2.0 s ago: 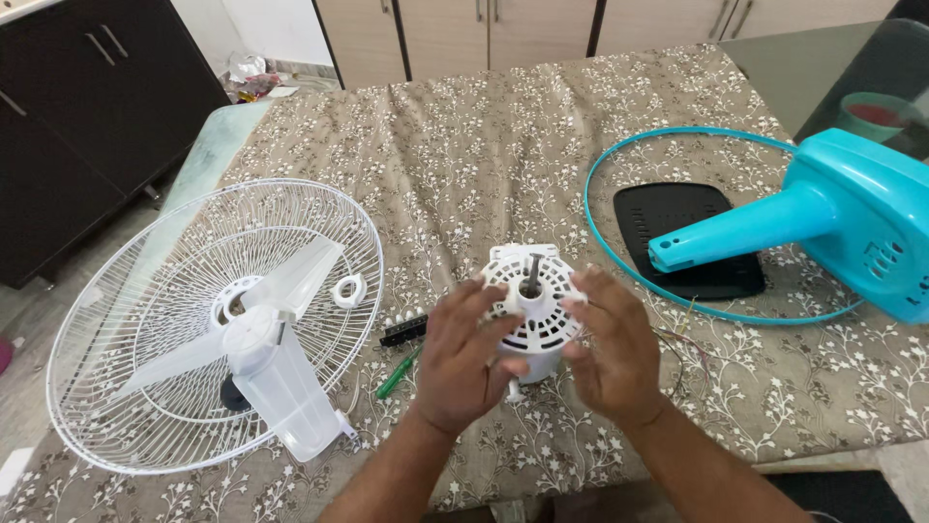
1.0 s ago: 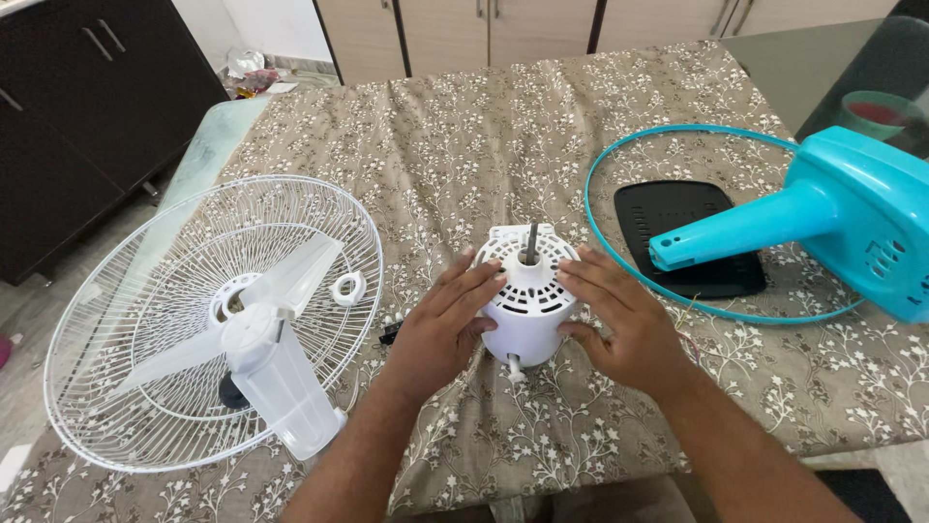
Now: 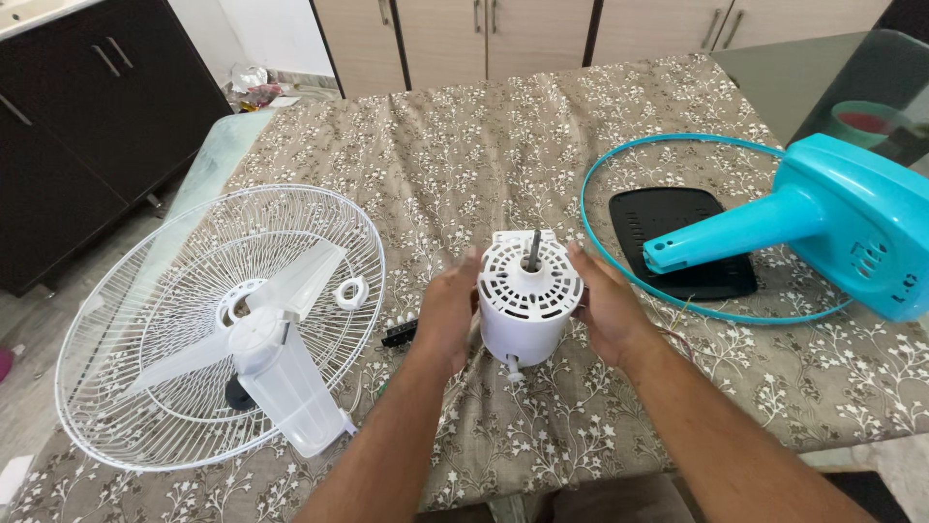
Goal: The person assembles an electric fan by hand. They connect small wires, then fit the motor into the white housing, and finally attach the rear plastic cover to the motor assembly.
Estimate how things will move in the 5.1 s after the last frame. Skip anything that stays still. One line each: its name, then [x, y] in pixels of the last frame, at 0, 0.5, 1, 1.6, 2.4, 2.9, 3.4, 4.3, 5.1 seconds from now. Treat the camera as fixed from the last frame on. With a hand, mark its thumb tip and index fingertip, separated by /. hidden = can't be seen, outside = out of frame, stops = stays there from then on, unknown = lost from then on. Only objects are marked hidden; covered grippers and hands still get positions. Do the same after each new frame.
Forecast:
white fan motor housing with shaft and wires: [527, 301] [546, 307] [596, 347] [530, 353] [534, 331] [542, 316] [536, 294] [520, 285] [514, 286]
left hand: [473, 255]/[498, 268] [476, 280]/[510, 282] [564, 349]/[537, 342] [472, 325]/[490, 317] [492, 313]/[475, 310] [509, 298]/[473, 306] [502, 279]/[470, 285] [510, 340]/[473, 287] [465, 405]/[464, 385]
right hand: [576, 254]/[556, 261] [587, 274]/[571, 261] [676, 327]/[635, 316] [633, 306]/[570, 310] [631, 266]/[651, 228] [644, 290]/[633, 285] [612, 318]/[611, 320] [555, 338]/[540, 356] [557, 331]/[558, 355]

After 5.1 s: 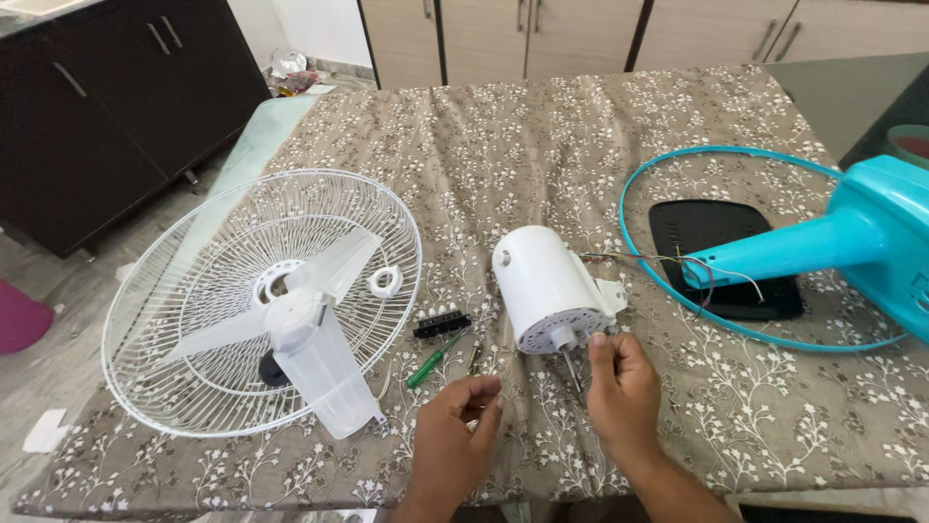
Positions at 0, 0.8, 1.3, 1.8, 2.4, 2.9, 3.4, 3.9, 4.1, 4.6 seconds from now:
small dark screws: [475, 359] [475, 359] [475, 375] [491, 375] [500, 377] hidden hidden hidden hidden hidden
left hand: [497, 403]/[495, 383] [425, 428]/[424, 406] [447, 387]/[446, 371] [452, 388]/[466, 361] [461, 378]/[464, 369] [466, 381]/[461, 360] [497, 396]/[492, 385] [586, 410]/[587, 394] [607, 421]/[604, 407] [556, 389]/[549, 374]
right hand: [594, 337]/[592, 361] [468, 381]/[484, 354] [462, 378]/[472, 362] [474, 370]/[485, 366] [483, 366]/[492, 363] [485, 370]/[487, 366] [492, 376]/[486, 372] [587, 390]/[559, 388] [609, 391]/[582, 392] [652, 363]/[632, 373]

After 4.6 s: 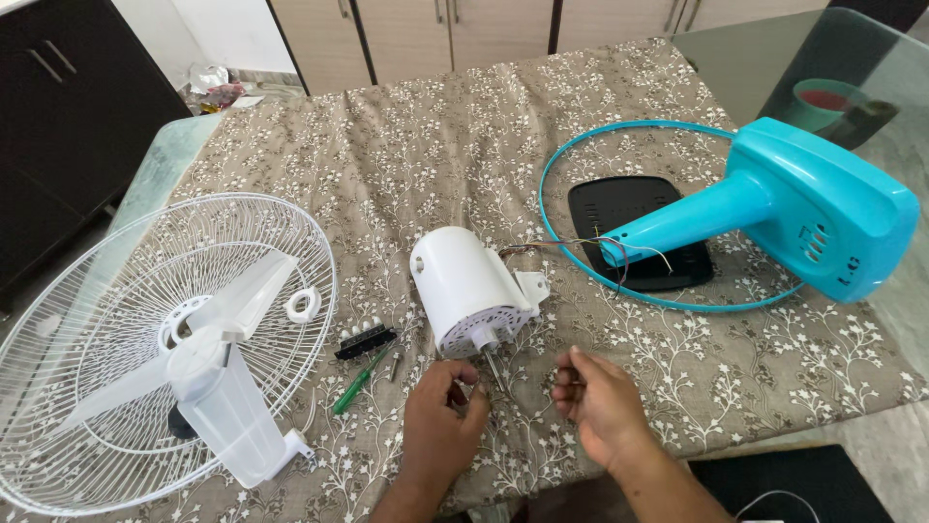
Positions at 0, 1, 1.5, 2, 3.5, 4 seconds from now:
left hand: [479, 392]/[471, 378] [488, 393]/[480, 383] [490, 397]/[483, 389] [490, 398]/[480, 376] [492, 398]/[483, 387] [495, 391]/[489, 369]
right hand: [575, 349]/[558, 362] [596, 322]/[606, 320] [632, 332]/[636, 319] [639, 339]/[639, 319] [638, 337]/[635, 329] [582, 330]/[585, 325]

